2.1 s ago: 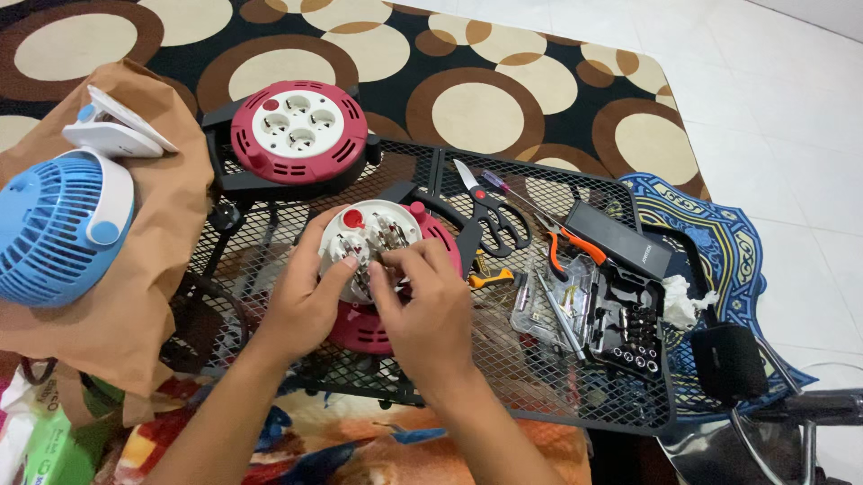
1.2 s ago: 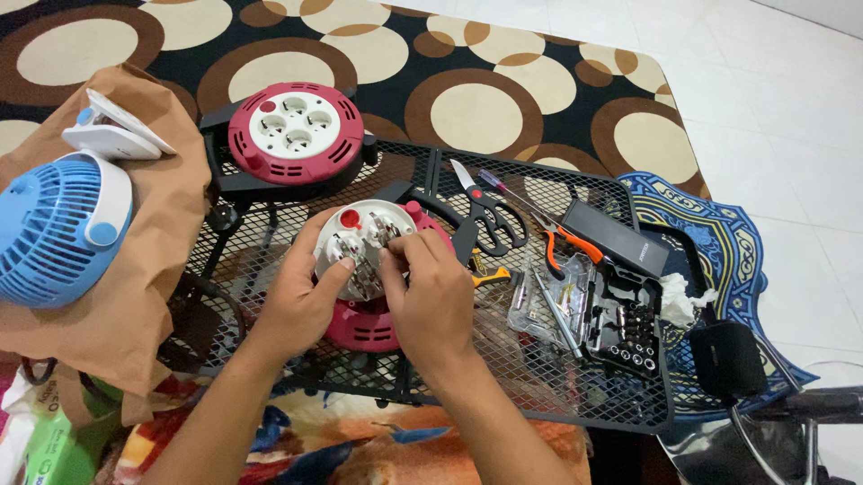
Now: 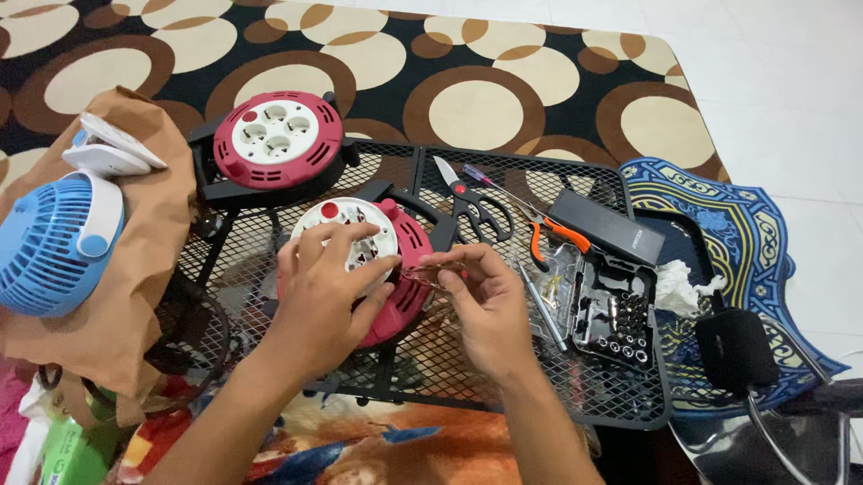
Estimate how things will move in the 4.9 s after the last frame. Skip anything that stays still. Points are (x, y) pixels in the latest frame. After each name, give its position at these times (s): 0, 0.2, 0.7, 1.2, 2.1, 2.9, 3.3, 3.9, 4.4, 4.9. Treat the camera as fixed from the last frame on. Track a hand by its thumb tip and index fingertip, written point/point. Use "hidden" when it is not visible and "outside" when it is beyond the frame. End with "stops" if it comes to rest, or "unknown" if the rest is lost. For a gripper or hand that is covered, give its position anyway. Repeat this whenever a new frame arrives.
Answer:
red and black cable reel: (361, 272) (361, 272) (361, 272) (361, 272) (361, 272) (361, 272) (362, 276) (408, 337) (408, 337) (417, 338)
white round socket plate: (344, 245) (342, 245) (340, 244) (341, 245) (336, 248) (315, 251) (320, 251) (358, 309) (361, 304) (399, 322)
brass contact strips with wires: (434, 271) (432, 275) (431, 273) (431, 259) (419, 267) (417, 266) (418, 267) (464, 325) (458, 329) (454, 300)
left hand: (386, 293)/(395, 265) (394, 287)/(399, 269) (391, 283)/(391, 275) (396, 283)/(396, 272) (361, 298)/(292, 204) (338, 297)/(288, 209) (347, 293)/(287, 213) (383, 359)/(318, 267) (348, 371)/(339, 246) (425, 378)/(425, 287)
right hand: (442, 272)/(441, 260) (443, 279)/(440, 267) (462, 290)/(446, 254) (443, 262)/(448, 229) (427, 264)/(429, 240) (431, 272)/(428, 261) (429, 269)/(423, 272) (489, 331)/(481, 330) (482, 323)/(478, 319) (474, 287)/(477, 267)

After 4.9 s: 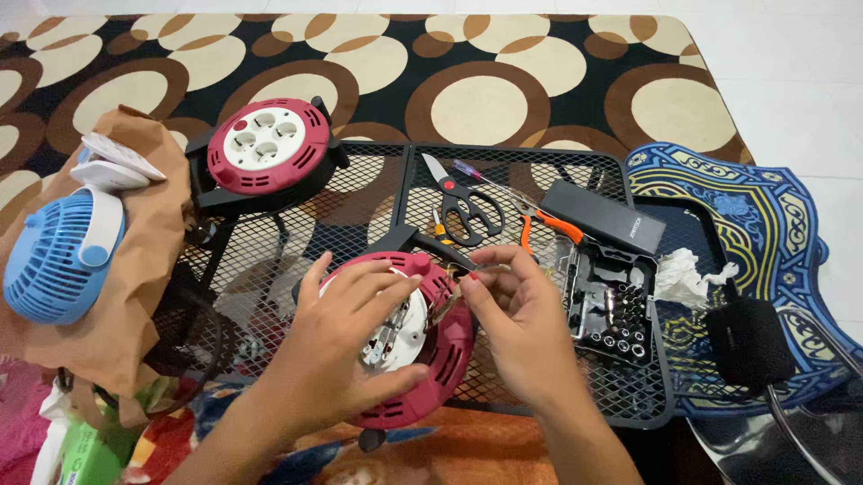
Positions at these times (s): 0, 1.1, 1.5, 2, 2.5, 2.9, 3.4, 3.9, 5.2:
white round socket plate: (382, 321) (327, 289) (285, 282) (264, 280) stops
brass contact strips with wires: (448, 298) (449, 294) (446, 297) (438, 294) (399, 286) (378, 274) (394, 292) (405, 286) (417, 306)
left hand: (417, 377)/(413, 286) (343, 326)/(351, 256) (300, 289)/(296, 250) (406, 302)/(412, 262) (395, 289)/(392, 284) (380, 282)/(376, 282) (394, 296)/(403, 273) (410, 300)/(414, 284) (418, 289)/(414, 295)
right hand: (467, 284)/(470, 263) (463, 273)/(462, 263) (464, 272)/(460, 263) (450, 266)/(446, 252) (440, 301)/(434, 288) (402, 333)/(412, 321) (432, 324)/(430, 302) (435, 320)/(434, 298) (441, 321)/(445, 315)

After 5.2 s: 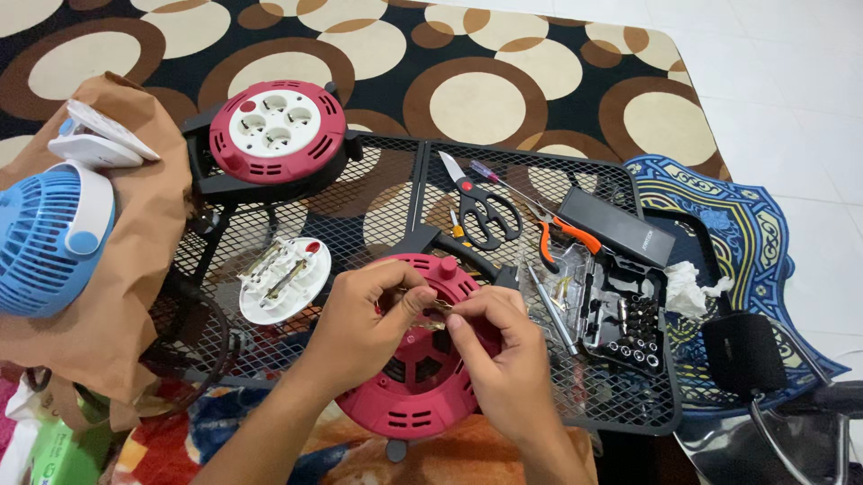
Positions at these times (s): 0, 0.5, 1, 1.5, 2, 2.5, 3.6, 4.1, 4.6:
left hand: (433, 291)/(426, 296) (435, 291)/(419, 303) (428, 288)/(418, 294) (430, 287)/(425, 273) (433, 327)/(434, 307) (428, 319)/(420, 307) (425, 300)/(418, 291) (427, 303)/(419, 293) (418, 296)/(412, 285)
right hand: (452, 323)/(455, 317) (447, 330)/(453, 327) (449, 342)/(443, 324) (442, 340)/(451, 329) (447, 328)/(448, 321) (443, 329)/(445, 325) (523, 300)/(516, 282) (559, 309)/(574, 296) (556, 287)/(566, 267)

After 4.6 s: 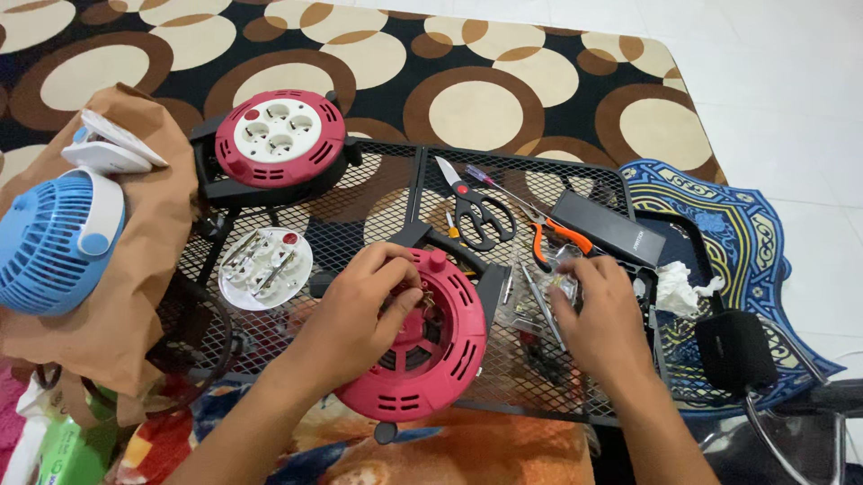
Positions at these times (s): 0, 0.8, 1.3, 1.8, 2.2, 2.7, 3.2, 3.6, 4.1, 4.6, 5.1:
brass contact strips with wires: (422, 295) (407, 308) (404, 302) (399, 295) (403, 290) (394, 290) (401, 293) (411, 292) stops
left hand: (415, 295)/(409, 285) (400, 298)/(390, 293) (394, 296)/(386, 289) (381, 301)/(379, 297) (386, 315)/(380, 304) (383, 314)/(385, 276) (393, 302)/(395, 288) (401, 299)/(403, 286) (407, 304)/(408, 291) stops
right hand: (551, 288)/(561, 268) (451, 300)/(453, 288) (412, 316)/(420, 303) (427, 312)/(429, 309) (423, 313)/(420, 298) (422, 307)/(421, 296) (416, 309)/(425, 304) (428, 307)/(432, 302) (440, 307)/(442, 304) (438, 307)/(444, 306) (424, 312)/(433, 302)

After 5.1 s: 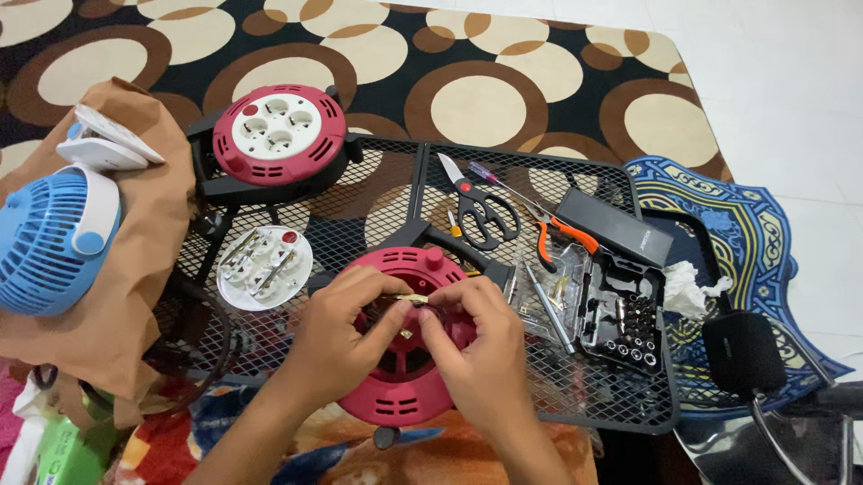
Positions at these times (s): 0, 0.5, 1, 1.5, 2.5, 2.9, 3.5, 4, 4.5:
brass contact strips with wires: (411, 298) (398, 302) (403, 297) (412, 299) (417, 296) (418, 293) (419, 292) (413, 293) (393, 302)
left hand: (407, 305)/(407, 291) (398, 312)/(399, 295) (399, 304)/(398, 295) (408, 309)/(409, 296) (409, 300)/(409, 288) (408, 298)/(411, 290) (409, 296)/(406, 290) (403, 297)/(401, 291) (393, 303)/(388, 295)
right hand: (426, 313)/(435, 302) (420, 315)/(425, 310) (418, 314)/(428, 294) (424, 302)/(427, 295) (417, 305)/(427, 284) (428, 301)/(436, 299) (435, 302)/(439, 301) (434, 303)/(438, 298) (411, 296)/(417, 295)

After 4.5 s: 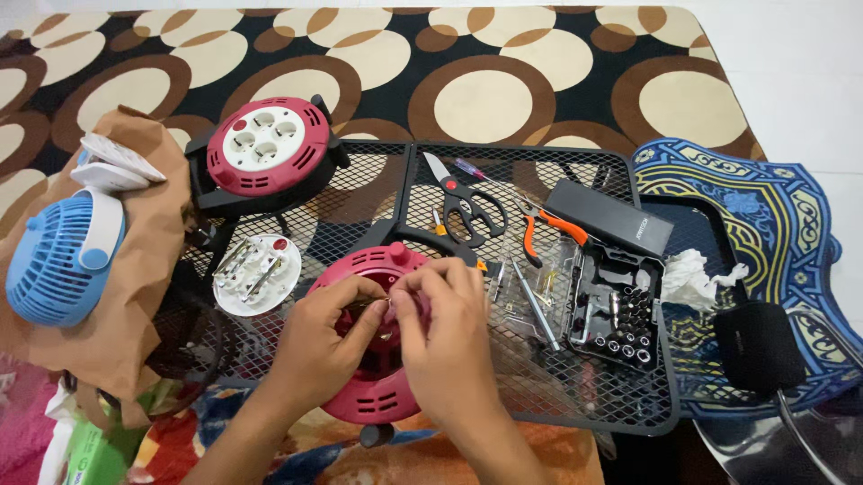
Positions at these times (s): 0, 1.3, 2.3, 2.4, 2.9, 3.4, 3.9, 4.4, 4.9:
brass contact strips with wires: (383, 303) (386, 313) (391, 300) (390, 304) (388, 333) (406, 308) (402, 307) stops
left hand: (384, 304)/(380, 297) (366, 289)/(370, 288) (379, 282)/(381, 279) (381, 278)/(381, 278) (384, 297)/(386, 268) (405, 324)/(400, 303) (396, 317)/(393, 303) stops
right hand: (398, 297)/(405, 295) (420, 294)/(424, 295) (415, 348)/(409, 318) (415, 353)/(411, 325) (412, 347)/(416, 336) (430, 322)/(435, 319) (427, 323)/(431, 319) (430, 321)/(430, 313) (431, 321)/(430, 310)

